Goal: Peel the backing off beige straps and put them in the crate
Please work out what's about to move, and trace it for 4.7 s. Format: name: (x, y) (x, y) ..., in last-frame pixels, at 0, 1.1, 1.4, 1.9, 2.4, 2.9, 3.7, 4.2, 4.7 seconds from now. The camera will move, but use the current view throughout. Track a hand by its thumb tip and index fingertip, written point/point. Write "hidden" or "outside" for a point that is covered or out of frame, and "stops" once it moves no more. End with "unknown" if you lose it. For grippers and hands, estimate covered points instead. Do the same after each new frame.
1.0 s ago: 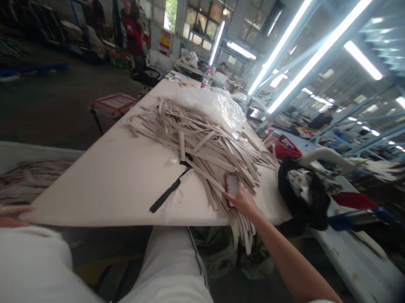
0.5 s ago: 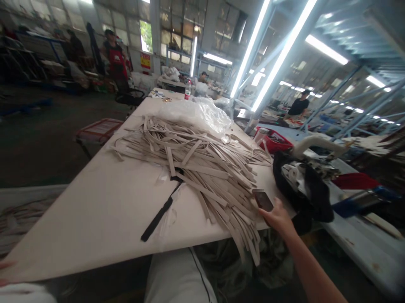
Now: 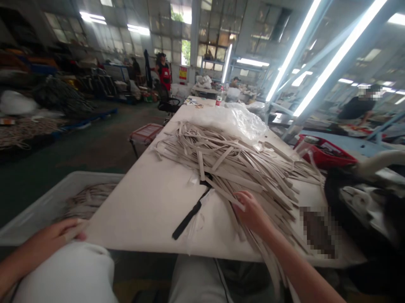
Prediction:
beige strap: hidden hidden hidden (239, 207) (208, 195) (185, 172) (185, 178) (165, 190) (159, 200)
translucent plastic backing strip: (76, 230) (156, 224) (156, 207) (142, 209) (141, 223) (140, 227) (145, 229) (136, 238) (119, 253)
left hand: (92, 224)/(95, 223) (159, 227)/(161, 227) (159, 215)/(154, 223) (152, 204)/(147, 213) (155, 204)/(151, 211) (156, 202)/(153, 211) (161, 206)/(157, 214) (158, 217)/(157, 223) (146, 232)/(148, 232)
right hand: (235, 203)/(234, 194) (163, 218)/(173, 224) (189, 204)/(191, 207) (242, 212)/(245, 217) (211, 211)/(215, 218) (170, 187)/(172, 186) (164, 196)/(166, 197) (157, 200)/(147, 199) (156, 210)/(144, 203)

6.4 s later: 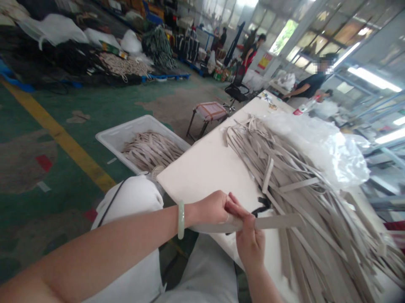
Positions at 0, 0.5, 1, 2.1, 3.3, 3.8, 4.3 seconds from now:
beige strap: (244, 224) (244, 179) (232, 178) (216, 217) (191, 175) (163, 180) (154, 144)
translucent plastic backing strip: (209, 228) (210, 201) (222, 186) (226, 201) (159, 164) (121, 160) hidden
left hand: (243, 228)/(244, 228) (228, 199)/(216, 213) (232, 177)/(222, 186) (241, 196)/(238, 202) (163, 151)/(165, 156) (111, 139)/(118, 143) (143, 140)/(146, 144)

